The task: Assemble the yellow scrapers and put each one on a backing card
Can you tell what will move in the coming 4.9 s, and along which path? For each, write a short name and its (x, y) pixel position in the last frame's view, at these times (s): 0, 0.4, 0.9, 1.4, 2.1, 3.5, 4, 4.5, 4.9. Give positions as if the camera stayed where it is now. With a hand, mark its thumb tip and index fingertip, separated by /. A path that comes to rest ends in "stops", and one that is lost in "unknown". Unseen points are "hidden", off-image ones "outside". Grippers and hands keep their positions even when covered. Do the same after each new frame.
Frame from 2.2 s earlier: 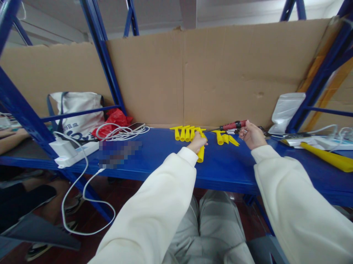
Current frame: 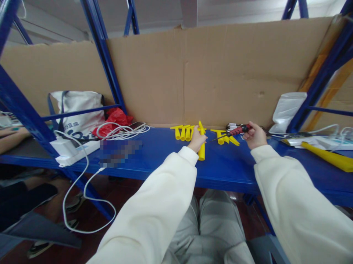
red and black screwdriver: (234, 132) (226, 136) (215, 143) stops
black and white backing card: hidden (260, 132) (260, 132) (260, 132) (260, 132) (260, 132) (256, 128) (249, 119) (242, 110)
left hand: (206, 137)/(202, 125) (206, 137)/(203, 126) (207, 139)/(207, 127) (205, 141)/(205, 131) (205, 140)/(204, 134) (205, 141)/(204, 135) (204, 141)/(204, 135) (204, 139)/(202, 129) (205, 133)/(204, 130)
right hand: (246, 119)/(253, 128) (231, 128)/(237, 132) (222, 144)/(224, 143) (224, 141)/(225, 144) (229, 140)/(229, 143) unknown

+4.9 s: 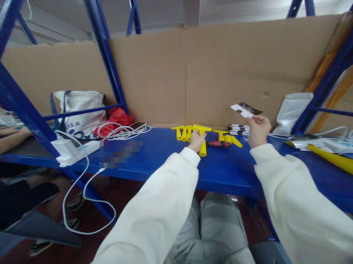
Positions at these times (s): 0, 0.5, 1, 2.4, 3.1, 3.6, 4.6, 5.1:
yellow scraper: (202, 142) (206, 141) (201, 134) hidden (224, 150) (224, 150) (219, 152) (224, 152)
black and white backing card: (246, 110) (230, 120) (228, 122) (215, 132) (217, 128) (214, 130) (210, 134) (210, 135)
left hand: (207, 134)/(205, 131) (207, 132)/(204, 133) (193, 128)/(192, 129) unknown
right hand: (247, 118)/(254, 117) (234, 129)/(241, 127) (232, 131)/(235, 128) (221, 134)/(229, 134) (222, 133)/(230, 133) (221, 133)/(228, 133) (212, 143)/(213, 138) (213, 145)/(214, 142)

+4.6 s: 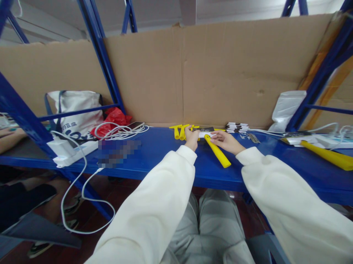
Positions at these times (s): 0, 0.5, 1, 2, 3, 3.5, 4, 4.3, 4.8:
yellow scraper: (215, 149) (219, 149) (221, 150) (271, 129) (312, 149) (314, 149) (315, 150) stops
black and white backing card: (206, 132) (206, 133) (206, 132) (268, 107) (294, 135) stops
left hand: (200, 131)/(192, 122) (201, 132)/(193, 123) (201, 129)/(194, 121) (202, 127)/(196, 124) (202, 128)/(198, 125) (203, 128)/(199, 125) (205, 138)/(206, 134) (206, 142)/(208, 138) (206, 140)/(209, 137)
right hand: (209, 141)/(210, 136) (209, 142)/(210, 140) (211, 143)/(207, 139) (262, 124)/(260, 117) (303, 144)/(306, 145) unknown

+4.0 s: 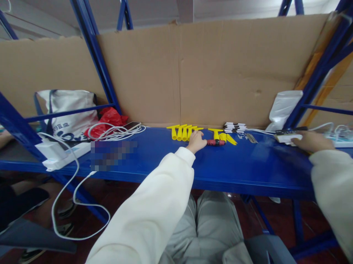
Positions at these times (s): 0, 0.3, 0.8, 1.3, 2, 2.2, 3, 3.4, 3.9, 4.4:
yellow scraper: (216, 134) (216, 134) (216, 134) (214, 136) (211, 137) (211, 138) (214, 129) (221, 127) (218, 128) (214, 129)
left hand: (203, 139)/(204, 134) (204, 142)/(206, 139) (204, 141)/(207, 137) (204, 141)/(208, 138) (210, 142)/(209, 135) (213, 143)/(212, 135) (204, 134)/(210, 127) (207, 138)/(211, 127) (209, 132)/(207, 131) (209, 136)/(207, 134)
right hand: (290, 139)/(292, 134) (243, 130)/(242, 129) (215, 136)/(213, 137) (212, 138)/(211, 136) (212, 134)/(209, 134) (212, 134)/(208, 134) (215, 130)/(217, 118) (231, 121)/(240, 113) (229, 123)/(231, 117) (225, 123)/(225, 119)

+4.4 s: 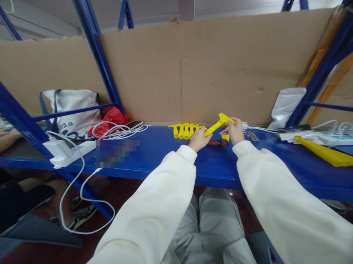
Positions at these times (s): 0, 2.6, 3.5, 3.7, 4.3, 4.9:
yellow scraper: (216, 127) (206, 137) stops
left hand: (210, 134)/(209, 132) (211, 138)/(210, 135) (208, 135)/(207, 129) (208, 135)/(211, 127) (211, 136)/(215, 130) (212, 137)/(218, 131)

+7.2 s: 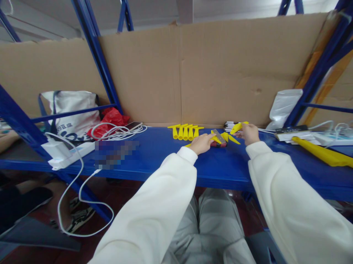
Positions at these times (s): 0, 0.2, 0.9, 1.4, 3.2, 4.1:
metal scraper blade: (218, 136) (219, 136) (219, 139) hidden (223, 139) (224, 141)
small yellow clamp plate: (238, 128) (233, 129) (221, 134) (220, 136) (219, 138) (221, 140)
right hand: (241, 125)/(240, 125) (234, 128)/(234, 126) (216, 131)/(221, 133) (215, 133)/(220, 135) (245, 138)/(241, 135) (242, 137)/(240, 138)

